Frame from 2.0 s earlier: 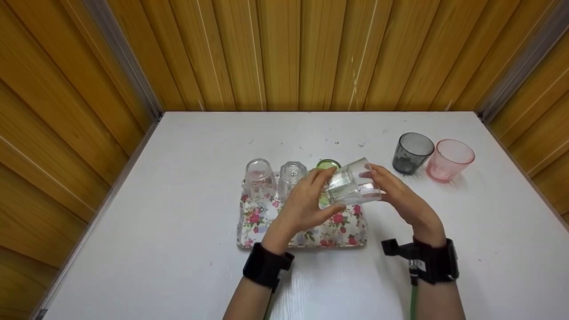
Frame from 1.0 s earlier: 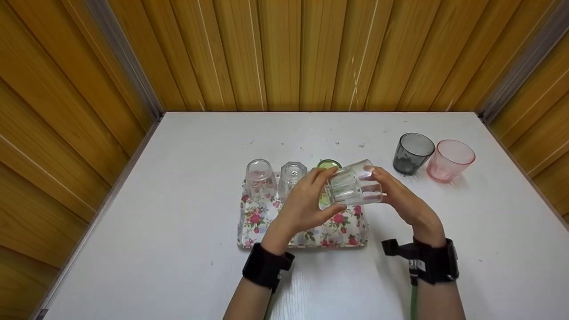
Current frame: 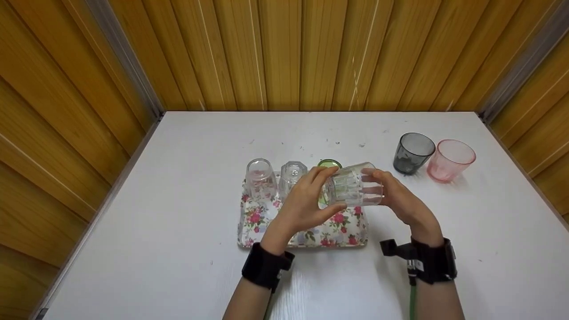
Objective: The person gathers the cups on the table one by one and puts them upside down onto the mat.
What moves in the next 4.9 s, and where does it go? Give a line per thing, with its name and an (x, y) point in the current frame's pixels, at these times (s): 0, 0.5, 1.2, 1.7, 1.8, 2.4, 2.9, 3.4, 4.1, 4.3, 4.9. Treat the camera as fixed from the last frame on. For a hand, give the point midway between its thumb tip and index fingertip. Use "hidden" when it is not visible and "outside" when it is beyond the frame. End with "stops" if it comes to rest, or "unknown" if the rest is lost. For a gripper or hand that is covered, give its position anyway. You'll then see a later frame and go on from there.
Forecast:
clear faceted glass: (353, 186) (352, 186) (347, 189) (343, 190) (343, 191) (338, 191) (334, 192) (333, 193) (331, 194) (331, 195) (317, 202)
left hand: (347, 189) (348, 189) (348, 189) (348, 189) (348, 189) (348, 189) (348, 190) (349, 190) (349, 189) (349, 192) (336, 198)
right hand: (371, 174) (370, 176) (366, 182) (364, 184) (363, 186) (360, 192) (355, 199) (352, 201) (344, 201) (354, 199) (390, 179)

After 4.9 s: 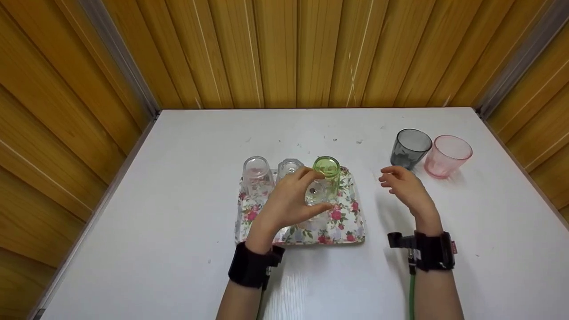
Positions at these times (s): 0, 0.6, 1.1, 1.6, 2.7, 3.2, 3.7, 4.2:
clear faceted glass: (314, 199) (277, 207) (262, 211) (254, 213) stops
dark grey glass: (410, 149) (410, 149) (410, 149) (408, 149) (407, 149) (405, 154) (407, 151) (380, 148)
left hand: (333, 195) (298, 198) (280, 199) (272, 199) (270, 202) (271, 202) (276, 195) (298, 176)
right hand: (387, 175) (394, 171) (402, 169) (413, 160) (421, 144) (415, 148) (422, 147) (399, 144)

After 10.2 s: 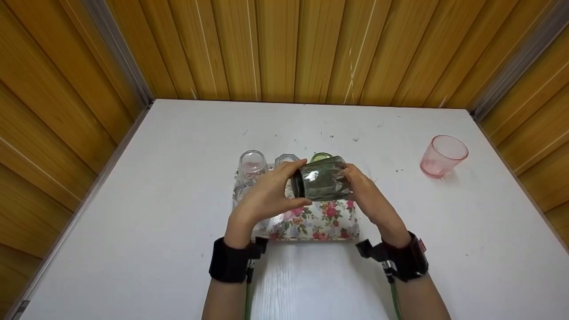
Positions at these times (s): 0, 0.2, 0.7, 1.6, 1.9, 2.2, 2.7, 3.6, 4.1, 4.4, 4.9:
dark grey glass: (321, 180) (320, 177) (320, 179) (319, 181) (319, 182) (318, 182) (318, 184) (317, 185) (315, 186) stops
right hand: (343, 170) (343, 168) (342, 167) (340, 169) (339, 170) (339, 170) (340, 172) (339, 175) (338, 178) (337, 180) (335, 182)

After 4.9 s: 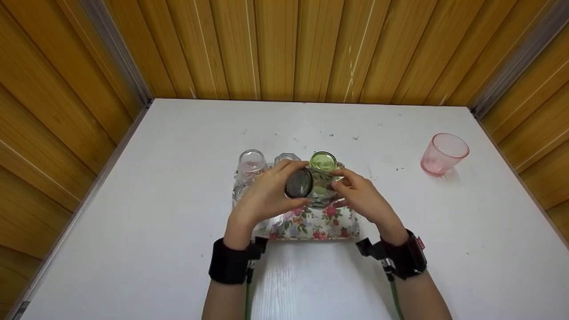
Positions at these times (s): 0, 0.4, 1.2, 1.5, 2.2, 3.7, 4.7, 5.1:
dark grey glass: (310, 187) (309, 188) (306, 189) (305, 189) (305, 190) (302, 191) (302, 195) (297, 199)
right hand: (334, 181) (334, 184) (332, 189) (331, 189) (329, 191) (327, 194) (330, 193) (346, 183)

